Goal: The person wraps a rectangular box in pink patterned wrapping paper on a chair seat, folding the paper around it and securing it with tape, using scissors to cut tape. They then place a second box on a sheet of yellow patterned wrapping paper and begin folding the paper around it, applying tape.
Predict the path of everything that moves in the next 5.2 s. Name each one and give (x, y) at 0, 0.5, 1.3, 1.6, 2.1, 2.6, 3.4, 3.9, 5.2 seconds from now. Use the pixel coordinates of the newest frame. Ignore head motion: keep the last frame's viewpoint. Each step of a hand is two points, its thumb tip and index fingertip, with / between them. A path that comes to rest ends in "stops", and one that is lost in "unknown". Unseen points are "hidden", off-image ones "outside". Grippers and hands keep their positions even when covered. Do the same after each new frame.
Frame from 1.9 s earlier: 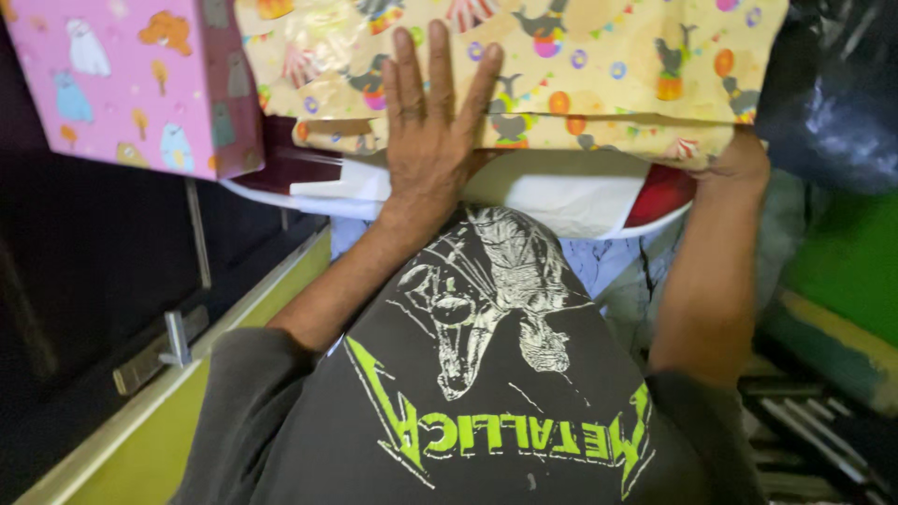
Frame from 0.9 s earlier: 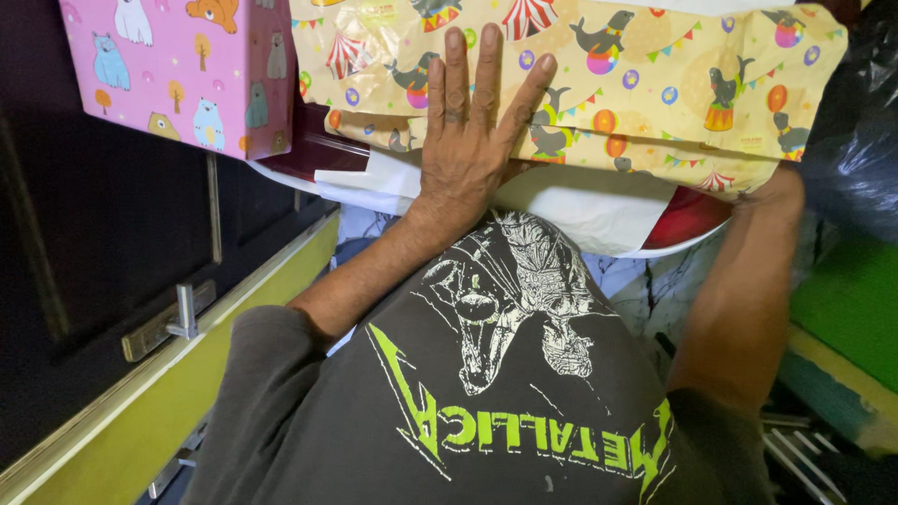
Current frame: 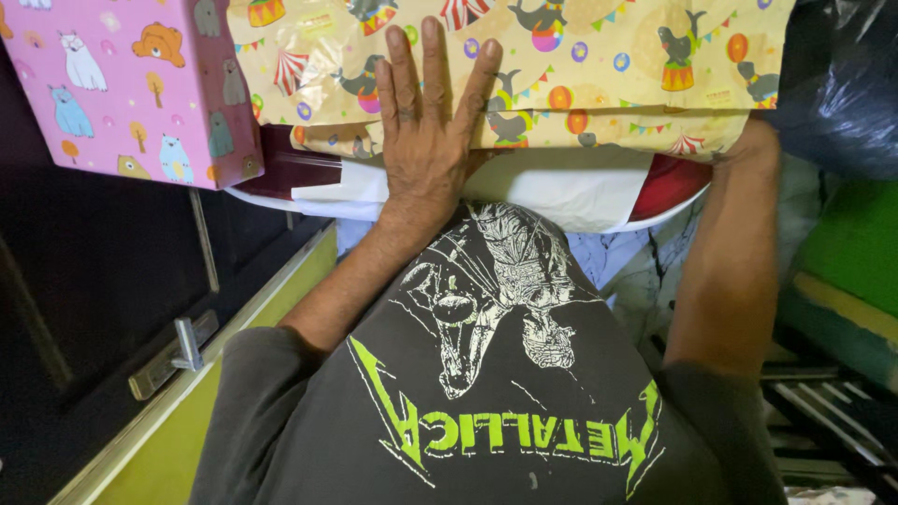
left hand: (510, 148)/(489, 55) (509, 152)/(490, 58) (488, 155)/(488, 67) (494, 157)/(473, 75) (498, 148)/(521, 110) (505, 135)/(518, 84) (521, 154)/(510, 86) (514, 165)/(508, 102) (498, 153)/(473, 83)
right hand: (705, 74)/(695, 45) (714, 66)/(702, 44) (577, 116)/(572, 87) (582, 89)/(587, 79) (590, 81)/(592, 75) (601, 67)/(604, 58) (599, 78)/(599, 76) (590, 103)/(585, 88) (555, 154)/(579, 101)

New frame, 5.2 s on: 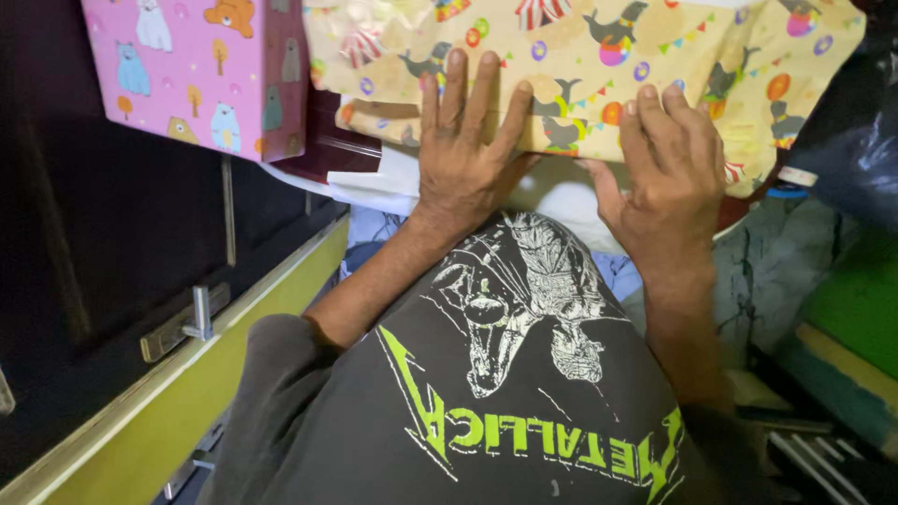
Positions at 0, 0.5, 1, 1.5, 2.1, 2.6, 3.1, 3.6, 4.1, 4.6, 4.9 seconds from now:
yellow circus-patterned wrapping paper: (568, 77) (559, 80) (552, 83) (552, 88) (542, 84) (547, 84) (547, 88) (544, 95) (546, 98) stops
small roll of tape: (797, 177) (797, 177) (797, 177) (797, 177) (797, 177) (807, 173) (818, 169) (828, 166) (791, 168) (742, 170) (751, 166)
left hand: (538, 157)/(527, 84) (525, 151)/(517, 89) (557, 168)/(585, 101) (553, 148)/(604, 104) (534, 141)/(620, 112) (541, 145)/(624, 115) (548, 143)/(624, 120) (550, 150)/(629, 120) (569, 159)/(626, 123) (576, 170)/(647, 135) (587, 165)/(668, 136)
right hand: (596, 165)/(630, 115) (581, 169)/(618, 116) (582, 171)/(618, 113) (592, 184)/(633, 131) (793, 173)/(811, 159) (741, 170)/(753, 172) (730, 157)/(740, 142) (830, 166)/(834, 163) (745, 192)/(776, 178) (692, 190)/(726, 183) (699, 185)/(733, 183)

